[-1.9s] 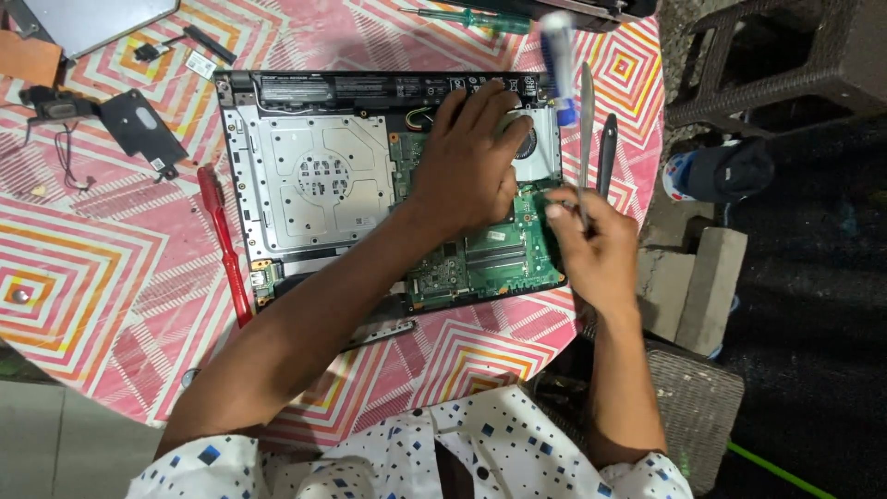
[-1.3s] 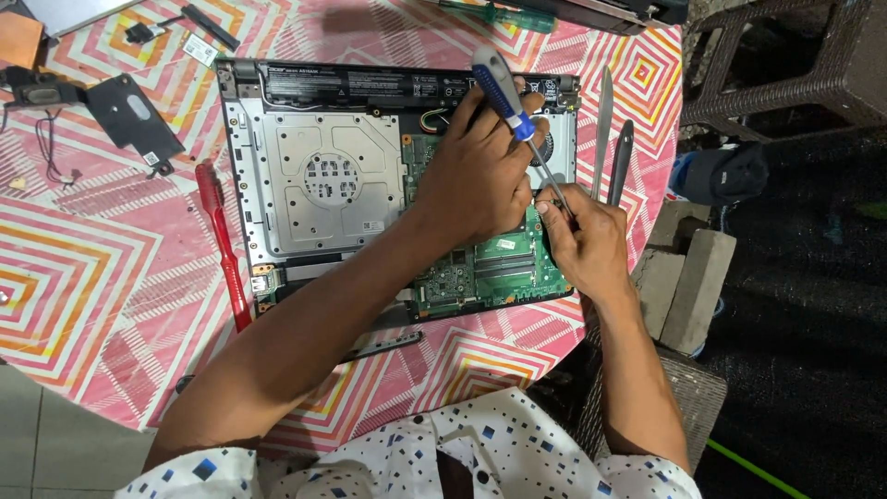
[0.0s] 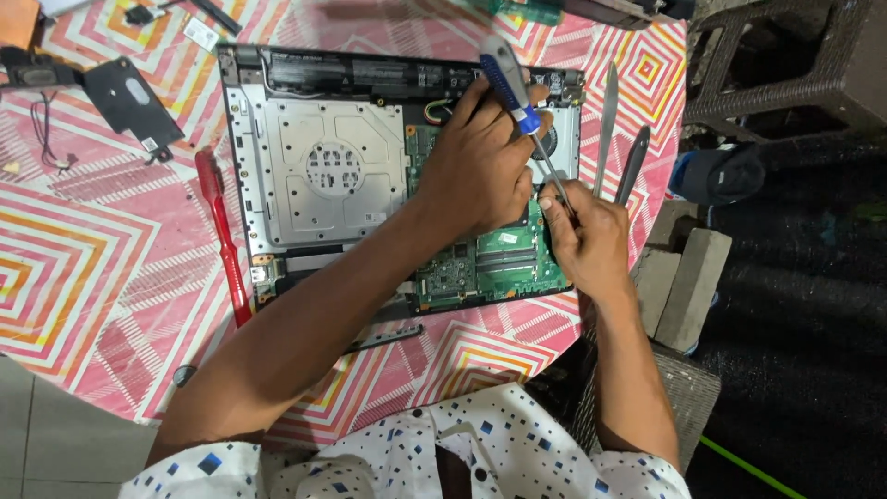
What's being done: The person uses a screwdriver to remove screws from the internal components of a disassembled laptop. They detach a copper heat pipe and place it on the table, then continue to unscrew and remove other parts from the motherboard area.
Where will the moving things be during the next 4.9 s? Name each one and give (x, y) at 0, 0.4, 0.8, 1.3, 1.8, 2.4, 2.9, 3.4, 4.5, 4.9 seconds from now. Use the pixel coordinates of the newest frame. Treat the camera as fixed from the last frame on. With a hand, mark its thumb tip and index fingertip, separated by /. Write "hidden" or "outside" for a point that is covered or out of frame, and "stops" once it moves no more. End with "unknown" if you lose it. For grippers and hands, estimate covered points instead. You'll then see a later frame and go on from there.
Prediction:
long blue-and-white-handled screwdriver: (535, 140) (538, 133) (574, 101) (323, 147) (317, 118) (322, 91) stops
small green screwdriver: (510, 7) (510, 7) (510, 7) (510, 7) (510, 7) (502, 6) (511, 20) (664, 184) (597, 263) (590, 262)
left hand: (523, 171)/(547, 119) (522, 170)/(545, 118) (520, 175)/(546, 122) (447, 119)/(500, 78) (569, 190)/(573, 170) (543, 183)/(555, 145) (543, 183)/(561, 134) (539, 184)/(563, 132) stops
right hand: (547, 199)/(549, 207) (550, 194)/(551, 203) (567, 192)/(568, 175) (393, 154)/(402, 156) (385, 116)/(389, 102) (488, 21)/outside (489, 23)/(502, 10) (656, 174)/(656, 166) (575, 229)/(570, 229) (571, 227)/(566, 232)

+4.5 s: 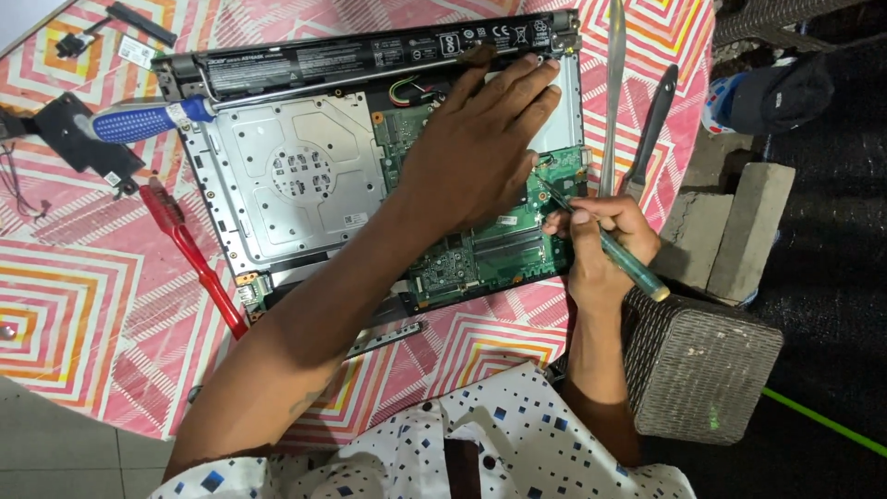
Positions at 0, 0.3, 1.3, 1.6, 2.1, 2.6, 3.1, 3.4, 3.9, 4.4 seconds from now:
small green screwdriver: (607, 243) (600, 241) (626, 201) (621, 202) (603, 227) (618, 223) (604, 231) (613, 220) (601, 226) (609, 226)
right hand: (580, 206)/(574, 205) (575, 203)/(571, 208) (572, 176)/(578, 187) (572, 166)/(577, 188) (562, 181)/(570, 196) (569, 182)/(574, 197) (562, 194)/(570, 202) (568, 186)/(573, 195) (557, 184)/(565, 198) (566, 184)/(575, 207)

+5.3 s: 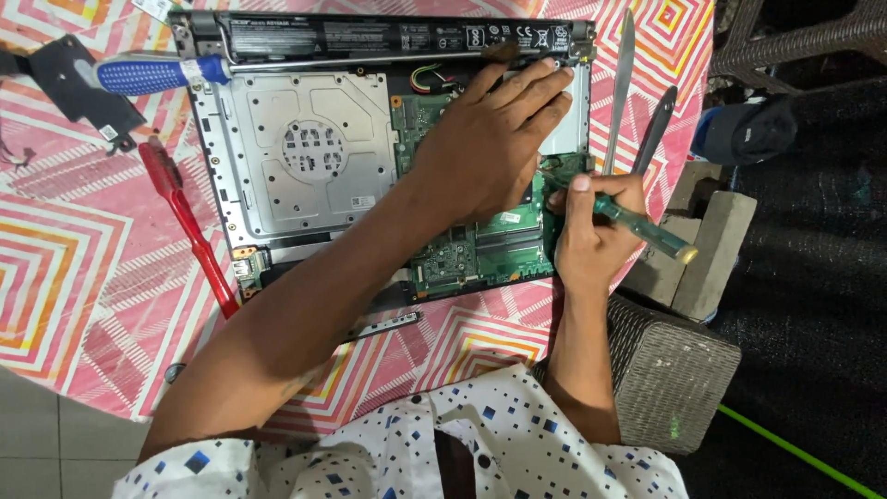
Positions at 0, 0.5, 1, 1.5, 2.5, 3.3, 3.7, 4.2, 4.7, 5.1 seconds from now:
small green screwdriver: (621, 215) (630, 198) (634, 207) (621, 208) (611, 244) (592, 248) (601, 240) (600, 239) (580, 247) (591, 246)
left hand: (538, 152)/(567, 101) (538, 150)/(567, 100) (536, 151)/(566, 101) (536, 152)/(567, 102) (530, 154)/(549, 135) (527, 157)/(551, 138) (527, 169)/(537, 168) (524, 169)/(535, 167) (523, 162)/(531, 166) (525, 161)/(533, 169)
right hand: (585, 177)/(585, 193) (571, 159)/(576, 176) (581, 165)/(586, 187) (574, 165)/(581, 193) (578, 215)/(574, 198) (575, 231)/(567, 198) (584, 222)/(569, 190) (587, 224)/(566, 195) (554, 213)/(555, 207) (566, 209)/(568, 198)

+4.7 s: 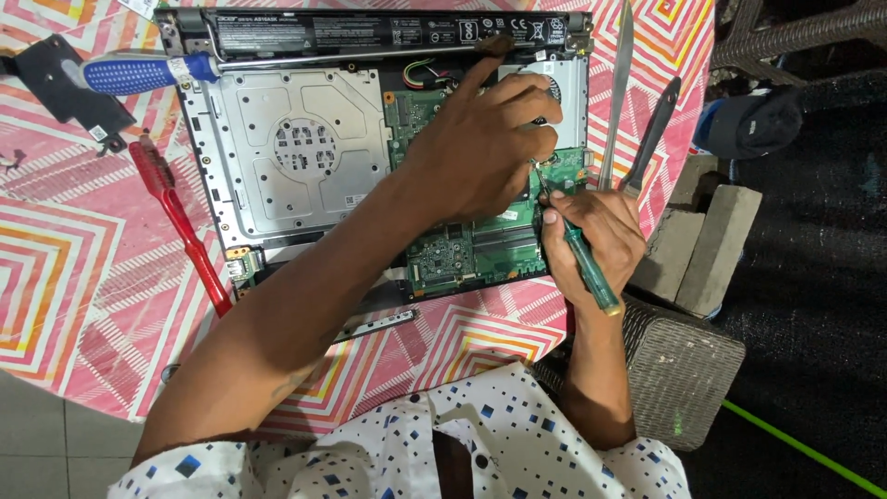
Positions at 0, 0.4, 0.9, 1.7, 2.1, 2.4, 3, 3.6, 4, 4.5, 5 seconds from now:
small green screwdriver: (577, 243) (591, 244) (613, 217) (609, 213) (615, 216) (621, 212) (657, 227) (652, 222) (679, 223) (647, 190) hidden
left hand: (518, 157)/(527, 161) (521, 156)/(528, 164) (518, 154)/(529, 160) (516, 155)/(530, 156) (518, 150)/(530, 155) (513, 150)/(527, 155) (507, 153)/(533, 153) (511, 155)/(535, 165) (512, 161)/(553, 149) (584, 181)/(588, 129) (594, 66)/(571, 5)
right hand: (550, 209)/(551, 202) (562, 205)/(565, 193) (576, 175)/(571, 183) (577, 164)/(569, 187) (587, 166)/(574, 182) (594, 166)/(583, 183) (639, 176)/(630, 173) (640, 169)/(637, 162) (655, 174)/(653, 160) (590, 196)/(588, 227) (584, 223)/(560, 210)

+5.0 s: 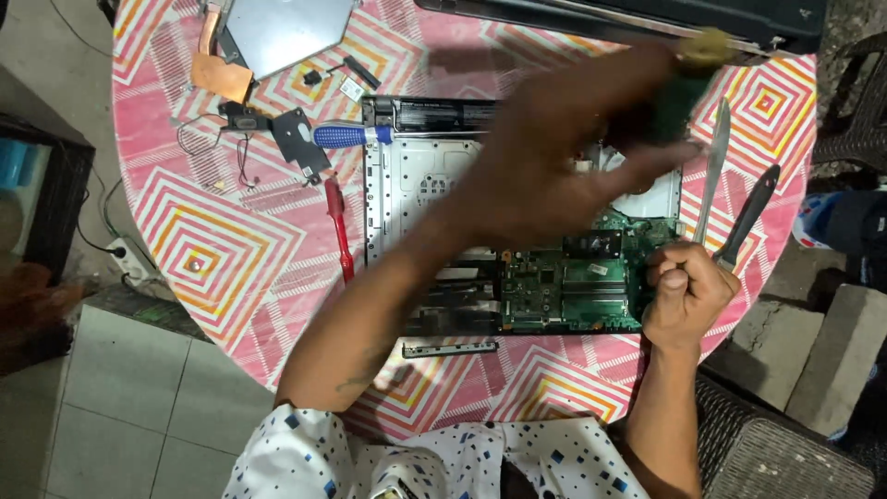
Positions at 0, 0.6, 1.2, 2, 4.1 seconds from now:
long blue-and-white-handled screwdriver: (437, 136) (437, 136) (457, 123) (445, 85) outside
small green screwdriver: (679, 90) (439, 71) (425, 82) stops
left hand: (692, 151)/(677, 113) (440, 78)/(445, 57) (459, 118)/(485, 105) (483, 90)/(487, 95) (696, 240)/(706, 245)
right hand: (676, 283)/(652, 273) (672, 256)/(655, 263) (678, 247)/(658, 262) (688, 245)/(666, 262) outside

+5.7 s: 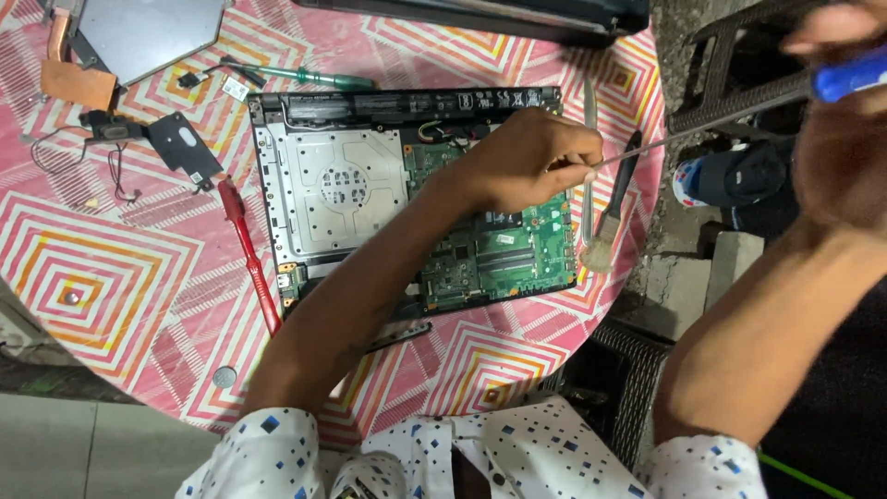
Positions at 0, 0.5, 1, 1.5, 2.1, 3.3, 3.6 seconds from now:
long blue-and-white-handled screwdriver: (776, 101) (765, 135) (754, 128) (771, 155) (731, 159) (840, 164) (838, 181)
left hand: (587, 176)/(573, 180) (598, 187)/(579, 176) (586, 201)/(578, 166) (581, 187)/(572, 179) (587, 190)/(578, 177) (550, 200)/(555, 187) (565, 156)/(535, 173)

